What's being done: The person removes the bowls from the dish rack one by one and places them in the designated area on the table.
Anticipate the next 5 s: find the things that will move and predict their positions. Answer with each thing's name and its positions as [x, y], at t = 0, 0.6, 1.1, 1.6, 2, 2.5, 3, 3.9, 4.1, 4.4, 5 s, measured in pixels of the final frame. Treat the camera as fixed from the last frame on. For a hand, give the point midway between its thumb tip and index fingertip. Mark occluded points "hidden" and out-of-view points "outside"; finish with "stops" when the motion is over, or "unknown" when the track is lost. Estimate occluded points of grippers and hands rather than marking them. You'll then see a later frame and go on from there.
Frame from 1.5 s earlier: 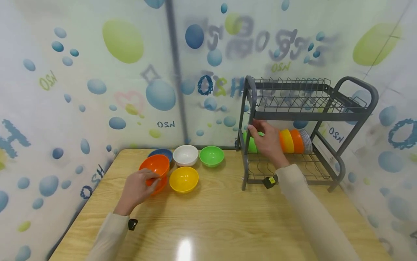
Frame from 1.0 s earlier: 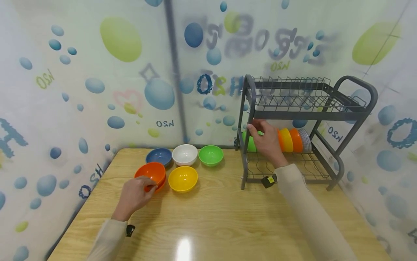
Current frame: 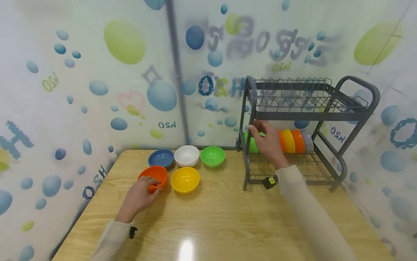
left hand: [156, 187] [174, 171] [191, 159] [213, 144] [231, 129] [246, 119] [252, 121] stops
right hand: [247, 125] [246, 125] [247, 125] [247, 124] [250, 125] [250, 132] [250, 134] [253, 139] [255, 139] [257, 139] [261, 139]

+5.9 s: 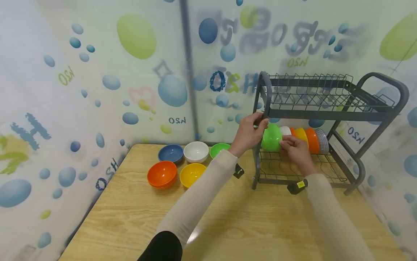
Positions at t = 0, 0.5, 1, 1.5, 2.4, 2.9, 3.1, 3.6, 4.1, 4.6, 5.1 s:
green plastic bowl: [272, 138] [274, 141] [277, 144] [275, 149] [251, 161] [243, 163] [242, 161] [231, 149] [225, 143] [224, 143] [225, 148]
left hand: [265, 120] [265, 121] [266, 120] [255, 124] [246, 175] [238, 178] [236, 176] [227, 163] [222, 154] [221, 155] [220, 158]
right hand: [277, 139] [281, 143] [289, 150] [288, 155] [262, 168] [254, 170] [249, 170] [258, 144] [261, 123] stops

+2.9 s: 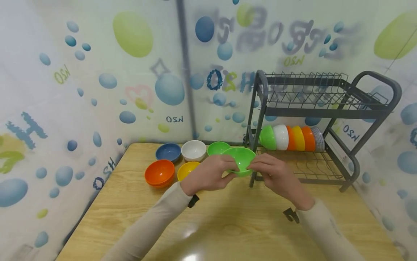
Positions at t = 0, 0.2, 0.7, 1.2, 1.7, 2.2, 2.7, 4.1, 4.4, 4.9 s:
green plastic bowl: [240, 161] [239, 159] [228, 148] [223, 142] [223, 141] [223, 146] [224, 149] [216, 148] stops
left hand: [235, 175] [233, 174] [224, 161] [220, 153] [218, 153] [218, 156] [219, 159] [236, 142] [245, 131] [259, 116]
right hand: [251, 168] [246, 168] [254, 142] [258, 122] [255, 120] [255, 120] [255, 120] [256, 120] [256, 119] [264, 120]

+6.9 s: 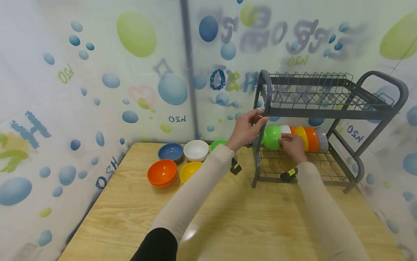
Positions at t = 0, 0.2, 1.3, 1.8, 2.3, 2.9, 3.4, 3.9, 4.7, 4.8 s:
green plastic bowl: [272, 137] [272, 137] [274, 138] [279, 139] [284, 144] [260, 159] [246, 165] [241, 165] [231, 143] [231, 141]
left hand: [264, 116] [264, 116] [264, 116] [260, 119] [244, 127] [244, 162] [238, 178] [233, 177] [225, 154] [224, 152]
right hand: [277, 137] [277, 137] [283, 143] [287, 144] [296, 150] [270, 166] [256, 172] [251, 170] [263, 126] [262, 123]

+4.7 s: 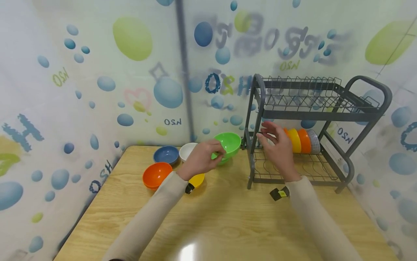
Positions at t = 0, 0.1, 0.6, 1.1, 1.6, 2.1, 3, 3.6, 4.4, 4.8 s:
green plastic bowl: [227, 145] [226, 143] [223, 139] [222, 145] [221, 150] [221, 150] [214, 146] stops
right hand: [257, 128] [257, 125] [254, 123] [254, 124] [254, 124] [254, 124] [259, 122] [273, 128] [280, 134] [278, 138]

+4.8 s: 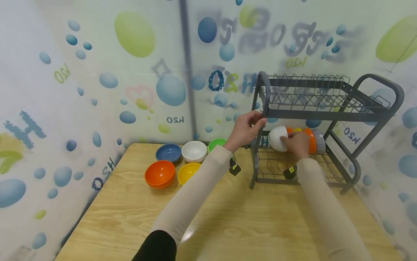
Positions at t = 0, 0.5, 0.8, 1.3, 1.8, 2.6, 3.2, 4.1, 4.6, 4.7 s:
white plastic bowl: [278, 138] [278, 138] [278, 138] [278, 138] [274, 137] [275, 136] [276, 140] [277, 147] [263, 157] [260, 159]
left hand: [263, 120] [263, 119] [263, 119] [263, 119] [263, 119] [263, 119] [263, 119] [252, 129] [254, 160] [253, 167]
right hand: [282, 138] [282, 139] [283, 140] [283, 138] [280, 137] [281, 139] [284, 147] [287, 159] [273, 170] [270, 172]

